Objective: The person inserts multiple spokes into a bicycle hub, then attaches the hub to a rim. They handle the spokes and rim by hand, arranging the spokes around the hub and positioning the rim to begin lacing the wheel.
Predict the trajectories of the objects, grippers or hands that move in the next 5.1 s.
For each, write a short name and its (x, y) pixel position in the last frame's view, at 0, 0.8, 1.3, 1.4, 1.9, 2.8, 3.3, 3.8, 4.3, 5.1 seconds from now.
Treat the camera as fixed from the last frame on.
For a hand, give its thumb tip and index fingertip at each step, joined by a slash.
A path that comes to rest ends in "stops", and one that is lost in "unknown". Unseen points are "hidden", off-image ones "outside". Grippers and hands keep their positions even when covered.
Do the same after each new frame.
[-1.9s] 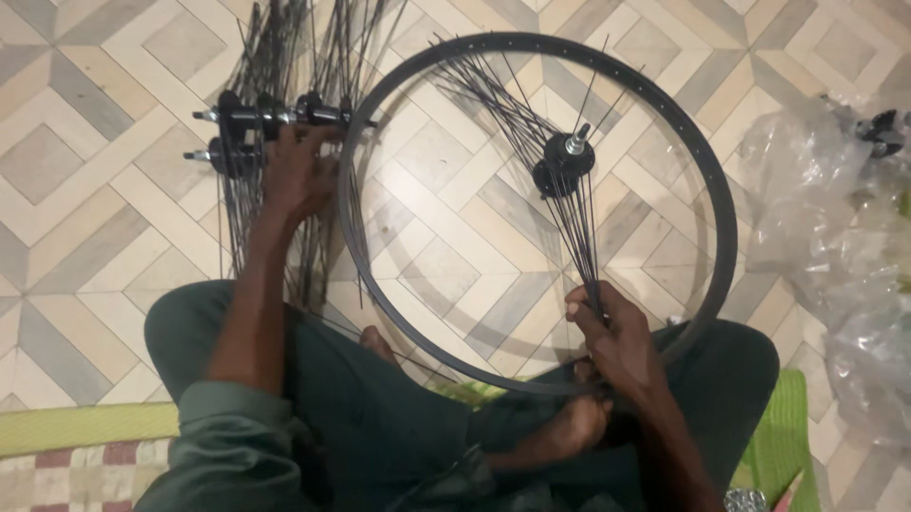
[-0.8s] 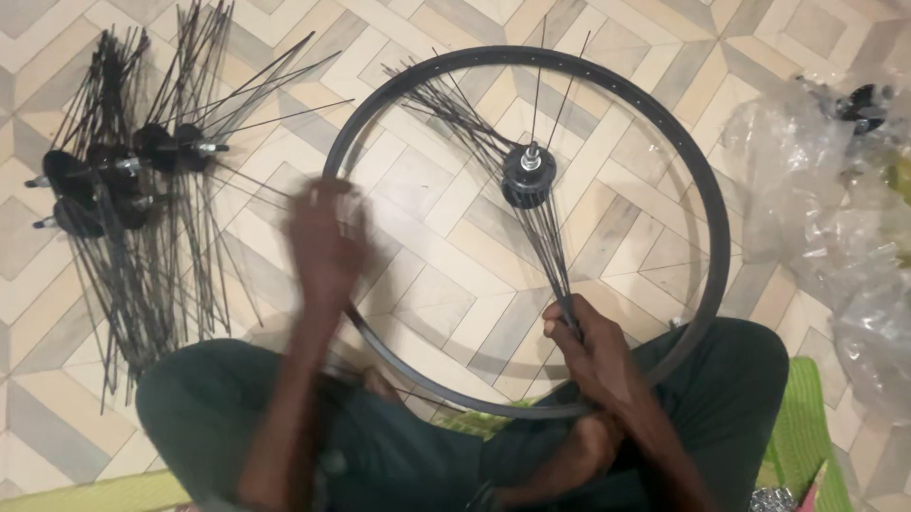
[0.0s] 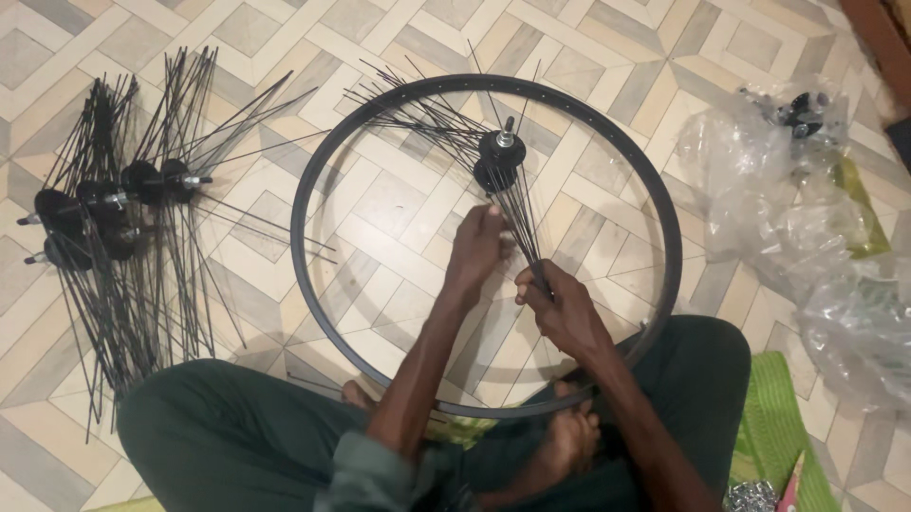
left hand: (493, 209)/(505, 218) (506, 217)/(508, 220) (462, 209)/(455, 192) (451, 203)/(451, 168) (431, 188)/(412, 123) (499, 183)/(509, 191) (492, 187)/(505, 188) (487, 193)/(485, 205) (459, 180)/(439, 148) (464, 197)/(466, 173)
right hand: (522, 288)/(520, 288) (518, 288)/(511, 280) (519, 294)/(516, 287) (517, 295)/(514, 288) (517, 298)/(518, 294) (581, 214)/(593, 183) (505, 291)/(505, 260) (514, 288)/(519, 248) (506, 287)/(522, 251) (514, 286)/(520, 253)

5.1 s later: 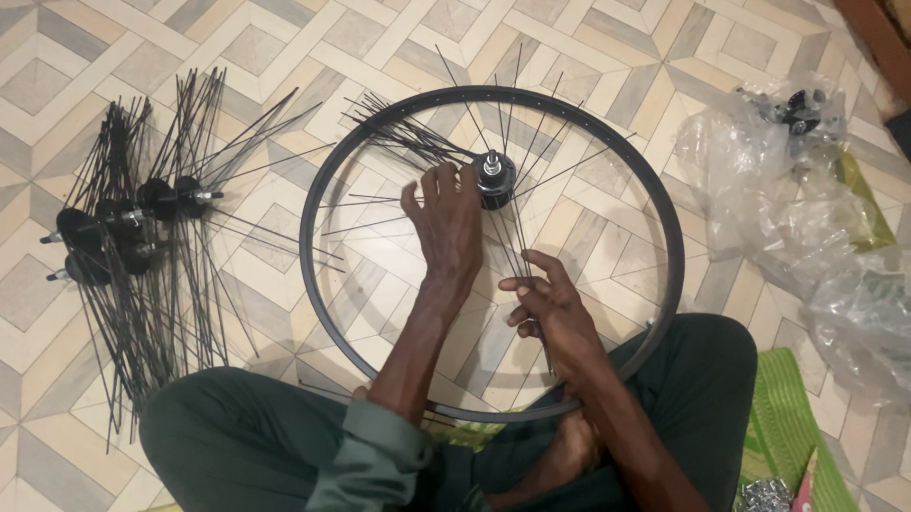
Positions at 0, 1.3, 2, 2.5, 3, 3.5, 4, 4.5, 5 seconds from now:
black bicycle rim: (492, 253) (490, 253) (474, 235) (468, 232) (461, 231) (460, 232) (457, 232) (455, 232) (440, 226)
black hub with spokes: (492, 179) (496, 176) (486, 184) (484, 173) stops
left hand: (467, 204)/(468, 180) (506, 221)/(501, 215) (528, 217)/(513, 236) (531, 199)/(529, 215) (530, 185)/(530, 200) (531, 178)/(533, 196) (529, 181)/(532, 197) (533, 182)/(535, 197) (531, 183)/(554, 195)
right hand: (520, 290)/(525, 257) (615, 254)/(630, 227) (652, 264)/(659, 244) (720, 226)/(666, 231) (709, 240)/(669, 236) (691, 260)/(682, 234) (687, 258)/(679, 229) (683, 253)/(677, 232) (659, 242)/(669, 220)

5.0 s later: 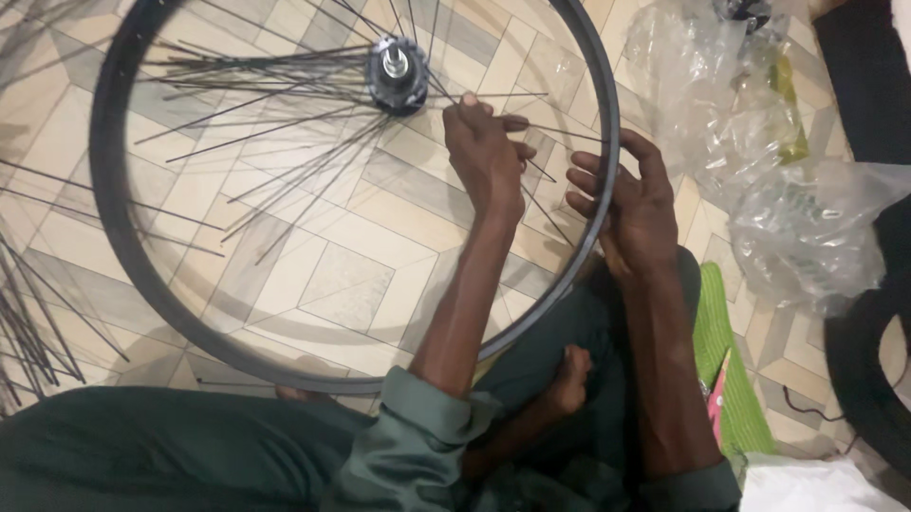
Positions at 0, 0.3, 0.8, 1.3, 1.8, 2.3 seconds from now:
black bicycle rim: (354, 156) (351, 155) (343, 156) (340, 159) (328, 144) (318, 134)
black hub with spokes: (397, 75) (408, 61) (409, 75) (407, 81) (388, 60) (376, 54)
left hand: (465, 96)/(491, 110) (472, 80)/(498, 93) (473, 86)/(506, 96) (470, 96)/(505, 106) (543, 172)/(540, 182) (534, 171)/(532, 177)
right hand: (608, 164)/(616, 137) (610, 177)/(613, 143) (616, 186)/(625, 166) (617, 188)/(625, 167) (585, 151)/(598, 138) (721, 310)/(728, 293)

